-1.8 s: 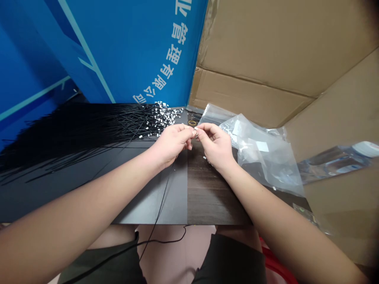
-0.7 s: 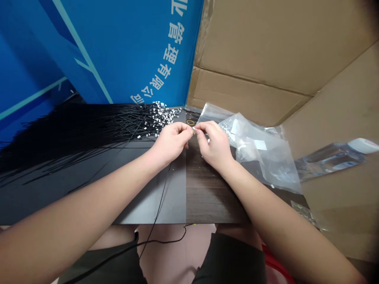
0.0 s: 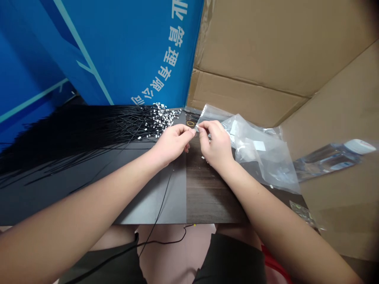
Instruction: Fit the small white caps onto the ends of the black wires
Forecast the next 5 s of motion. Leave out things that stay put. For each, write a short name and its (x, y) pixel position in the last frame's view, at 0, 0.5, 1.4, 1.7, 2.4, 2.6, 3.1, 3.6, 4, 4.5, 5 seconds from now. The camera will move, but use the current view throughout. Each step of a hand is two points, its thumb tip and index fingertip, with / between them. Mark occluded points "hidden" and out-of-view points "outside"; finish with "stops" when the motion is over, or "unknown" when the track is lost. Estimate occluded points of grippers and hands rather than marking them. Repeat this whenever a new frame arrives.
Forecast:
thin black wire: (163, 198) (140, 65) hidden hidden hidden hidden hidden hidden hidden hidden hidden
thin black wire: hidden hidden hidden hidden hidden hidden (210, 79) (337, 146) (241, 179) (215, 200) (203, 195)
small white cap: (197, 130) (153, 70) hidden hidden hidden hidden hidden hidden hidden hidden hidden
left hand: (197, 132)/(193, 139) (135, 70)/(133, 76) (197, 154)/(196, 158) (197, 148)/(196, 153) (198, 147)/(198, 152) (197, 147)/(197, 152) (194, 142)/(194, 147) (203, 158)/(204, 158) (205, 157)/(202, 159) (189, 125)/(186, 130) (187, 126)/(187, 131)
right hand: (202, 129)/(198, 132) (227, 113)/(224, 113) (193, 119)/(192, 119) (192, 119)/(191, 121) (193, 123)/(192, 122) (194, 124)/(193, 125) (228, 37)/(233, 34) unknown

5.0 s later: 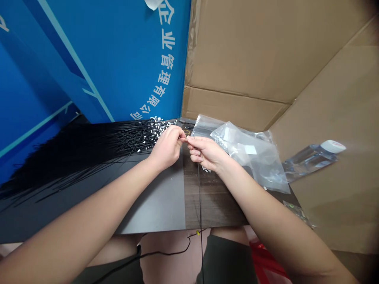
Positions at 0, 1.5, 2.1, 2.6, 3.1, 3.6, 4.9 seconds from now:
thin black wire: (200, 201) (205, 202) (207, 200) (210, 201) (207, 197) (203, 200) (172, 200)
small white cap: (185, 138) (184, 142) (185, 141) hidden hidden hidden (192, 152)
left hand: (182, 138)/(182, 142) (187, 139)/(182, 142) (188, 139)/(185, 142) (190, 142)/(186, 145) (189, 144)/(186, 146) (200, 153)/(197, 156) (195, 153)/(195, 154)
right hand: (185, 138)/(189, 143) (189, 139)/(191, 143) (187, 143)/(187, 142) (187, 143)/(186, 144) (191, 137)/(187, 138) (192, 135)/(190, 136) (196, 135)/(195, 136)

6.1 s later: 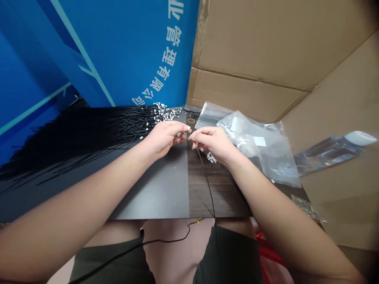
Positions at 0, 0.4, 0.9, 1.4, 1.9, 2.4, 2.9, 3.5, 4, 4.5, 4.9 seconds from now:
thin black wire: (210, 192) (218, 189) (222, 188) (223, 188) (224, 189) (226, 189) (225, 188) (226, 188) (225, 189) (225, 189) (223, 191)

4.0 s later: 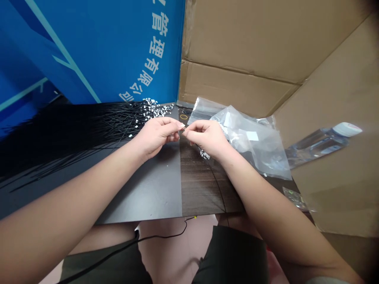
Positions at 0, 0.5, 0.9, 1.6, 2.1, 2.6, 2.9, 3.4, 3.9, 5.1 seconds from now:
thin black wire: (218, 185) (218, 186) (216, 187) (202, 188) (203, 189) (203, 189) (203, 189) (201, 193) (189, 193) (155, 197)
right hand: (187, 136)/(186, 138) (188, 135)/(187, 138) (187, 133)/(186, 136) (186, 132)/(186, 136) (186, 133)/(186, 137) (185, 133)/(185, 136) (185, 133)/(186, 137) (185, 130)/(181, 128) (188, 126)/(186, 128) (186, 127)/(184, 130)

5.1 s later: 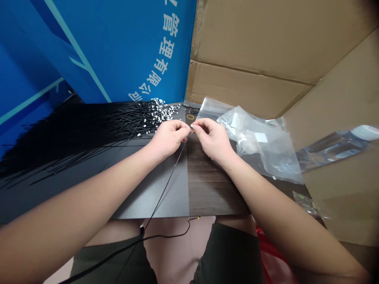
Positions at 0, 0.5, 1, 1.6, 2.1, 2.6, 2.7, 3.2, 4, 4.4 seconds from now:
thin black wire: (162, 195) (162, 194) (163, 194) (163, 194) (163, 193) (151, 197) (150, 197) (149, 197) (154, 197) (153, 200)

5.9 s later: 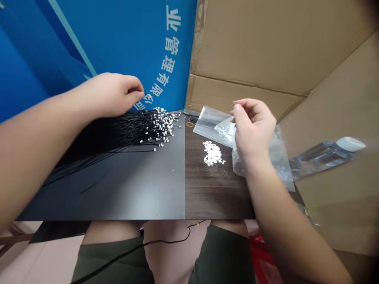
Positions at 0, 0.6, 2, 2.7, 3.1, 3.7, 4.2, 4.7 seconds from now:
thin black wire: hidden hidden (264, 121) (227, 184) (220, 196) (214, 199) (207, 200) (203, 196)
small white cap: hidden hidden hidden hidden (192, 135) (195, 133) (194, 133) (201, 147)
left hand: (142, 97)/(141, 100) (196, 153)/(195, 157) (204, 159)/(206, 159) (205, 156)/(202, 159) (192, 134)/(189, 136) (198, 137)/(194, 135) (196, 134)/(192, 135) (204, 149)/(200, 150)
right hand: (235, 107)/(231, 106) (192, 121)/(190, 119) (357, 5)/(324, 11) (224, 113)/(223, 113) (193, 134)/(198, 139) (195, 133)/(200, 139) (196, 132)/(201, 138) (200, 130)/(194, 127)

